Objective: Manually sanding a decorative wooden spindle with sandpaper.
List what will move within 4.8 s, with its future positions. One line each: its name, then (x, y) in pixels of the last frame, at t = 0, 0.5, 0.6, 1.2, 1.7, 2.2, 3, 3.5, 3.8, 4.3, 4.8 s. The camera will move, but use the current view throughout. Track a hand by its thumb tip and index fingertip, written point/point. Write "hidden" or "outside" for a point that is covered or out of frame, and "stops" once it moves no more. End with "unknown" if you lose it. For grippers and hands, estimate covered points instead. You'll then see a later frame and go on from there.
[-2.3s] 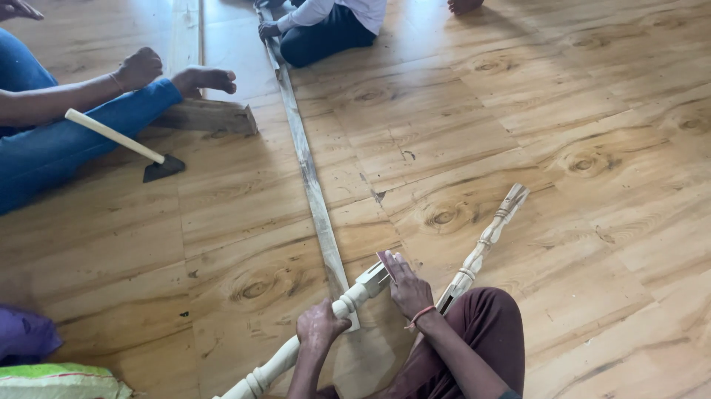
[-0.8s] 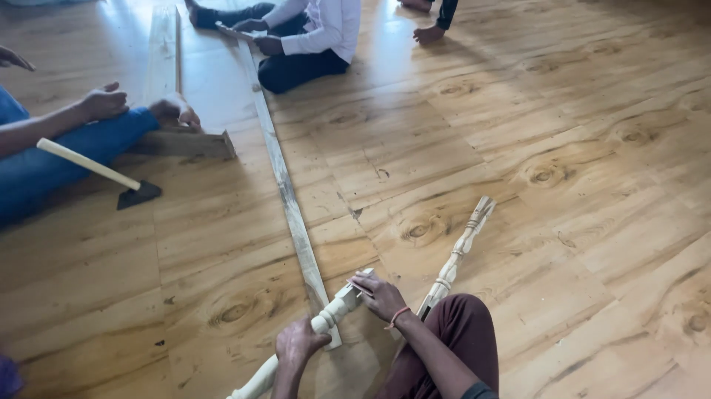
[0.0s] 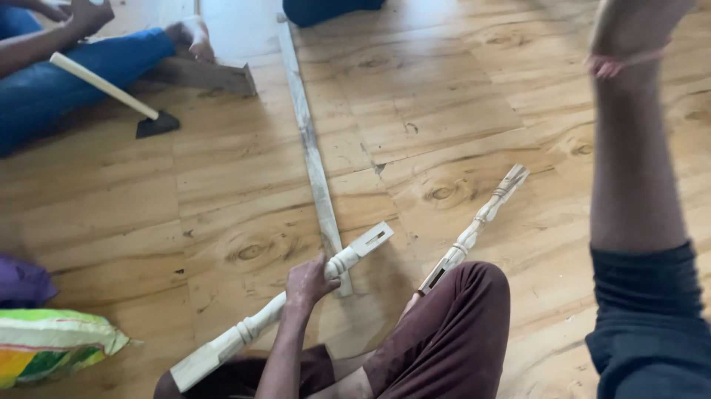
pale turned wooden spindle: (282, 304) (291, 309) (293, 309) (293, 305) (298, 304) (297, 304) (298, 305) (295, 306) (291, 308) (282, 306) (284, 295)
left hand: (338, 282)/(320, 268) (346, 289)/(333, 292) (348, 288)/(333, 293) (347, 286)/(328, 280) (346, 288)/(325, 281) (341, 285)/(324, 269) (341, 292)/(327, 285) (344, 292)/(325, 285) (341, 291)/(325, 290) (339, 279)/(321, 268) (328, 281)/(316, 262)
right hand: (520, 15)/outside (376, 260)/(368, 239) (374, 264)/(364, 240) (377, 274)/(373, 235) (370, 280)/(364, 241) (365, 268)/(351, 248) (372, 262)/(363, 243) (375, 261)/(367, 236) (373, 267)/(365, 236) (368, 271)/(362, 231) (370, 268)/(365, 227)

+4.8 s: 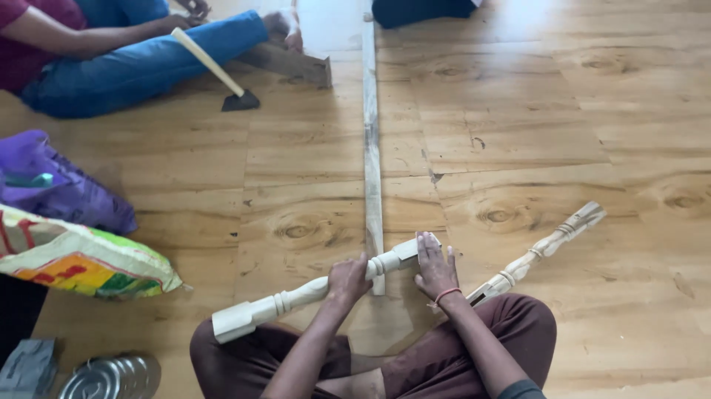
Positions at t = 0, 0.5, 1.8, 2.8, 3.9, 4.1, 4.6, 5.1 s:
pale turned wooden spindle: (327, 286) (326, 295) (328, 271) (332, 288) (327, 277) (322, 277) (332, 283) (328, 281)
left hand: (370, 283)/(362, 262) (374, 289)/(362, 274) (357, 270)/(345, 256) (378, 283)/(361, 261) (369, 279)/(355, 267) (367, 271)/(353, 262) (376, 276)/(359, 268) (373, 270)/(356, 267)
right hand: (414, 280)/(418, 238) (418, 266)/(410, 240) (389, 250)/(390, 235) (401, 258)/(397, 243) (409, 255)/(406, 239) (409, 254)/(406, 235) (407, 258)/(401, 239) (400, 263)/(393, 241)

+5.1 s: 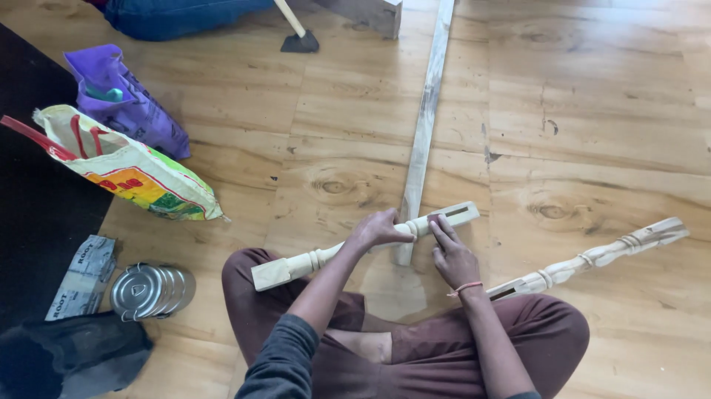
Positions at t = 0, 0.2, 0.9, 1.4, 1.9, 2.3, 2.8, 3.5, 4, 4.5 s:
pale turned wooden spindle: (362, 242) (362, 239) (355, 241) (363, 230) (365, 213) (362, 158) (374, 227) (350, 248) stops
small reddish-brown sandpaper piece: hidden hidden hidden hidden (503, 201) (493, 196) (475, 200) (443, 214) (436, 212) (443, 208)
left hand: (412, 242)/(394, 233) (406, 245)/(397, 222) (398, 243)/(386, 220) (405, 236)/(392, 221) (406, 213)/(394, 195) (391, 171)/(382, 147) (364, 239)/(352, 221) (386, 293)/(382, 278) (383, 246)/(376, 229) (381, 243)/(376, 228)
right hand: (444, 241)/(441, 215) (446, 233)/(444, 204) (443, 234)/(430, 207) (444, 229)/(433, 202) (494, 215)/(496, 193) (493, 212)/(499, 193) (476, 214)/(480, 194) (448, 231)/(443, 208) (443, 237)/(440, 210) (442, 226)/(442, 205)

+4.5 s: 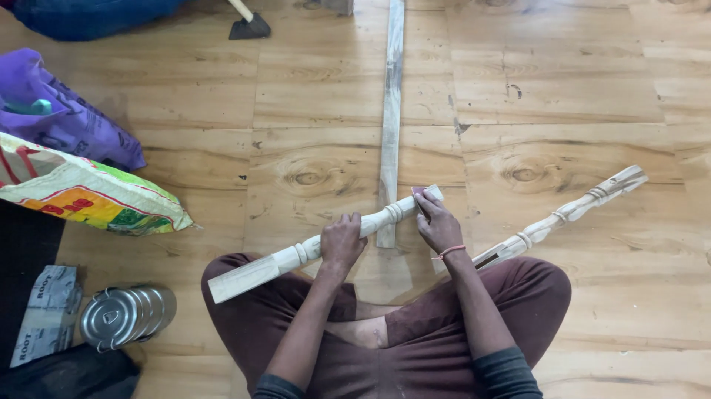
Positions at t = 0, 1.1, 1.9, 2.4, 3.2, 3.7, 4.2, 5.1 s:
right hand: (420, 215)/(418, 194) (410, 226)/(416, 186) (417, 218)/(427, 182) (405, 204)/(416, 186) (405, 225)/(414, 199) (397, 222)/(405, 197) (408, 225)/(401, 201) (405, 221)/(417, 199)

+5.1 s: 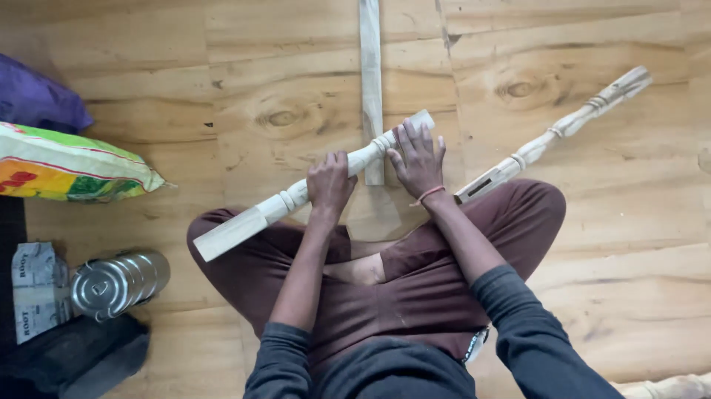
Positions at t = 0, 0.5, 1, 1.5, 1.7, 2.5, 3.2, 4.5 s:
pale turned wooden spindle: (318, 183) (320, 174) (323, 182) (321, 170) (326, 167) (321, 172) (321, 167) (310, 171)
left hand: (349, 176)/(342, 164) (346, 173)/(339, 158) (351, 170)/(342, 156) (354, 165)/(343, 148) (355, 163)/(343, 147) (357, 170)/(342, 159) (357, 168)/(340, 160) (345, 171)/(335, 152)
right hand: (392, 152)/(404, 126) (398, 133)/(410, 110) (393, 144)/(398, 122) (396, 130)/(397, 107) (392, 133)/(390, 111) (383, 144)/(384, 123) (389, 155)/(398, 117) (394, 167)/(385, 131)

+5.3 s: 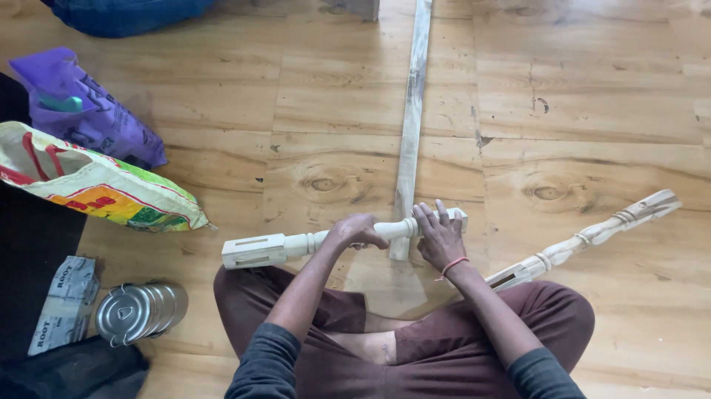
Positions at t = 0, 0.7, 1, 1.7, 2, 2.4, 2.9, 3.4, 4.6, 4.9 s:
pale turned wooden spindle: (347, 237) (367, 260) (361, 252) (358, 248) (361, 247) (357, 252) (377, 254) (377, 253) (366, 247) (362, 256)
left hand: (384, 249)/(377, 243) (403, 260)/(389, 248) (402, 257)/(392, 253) (384, 245)/(386, 228) (390, 257)/(384, 250) (395, 257)/(392, 244) (401, 255)/(402, 238) (404, 255)/(403, 236) (404, 250)/(400, 235) (402, 253)/(397, 233)
right hand: (423, 245)/(417, 209) (428, 235)/(424, 225) (426, 229)/(423, 220) (416, 233)/(417, 219) (419, 223)/(419, 214) (433, 244)/(426, 205) (445, 250)/(439, 218) (456, 259)/(436, 213) (429, 225)/(429, 209) (438, 237)/(428, 221)

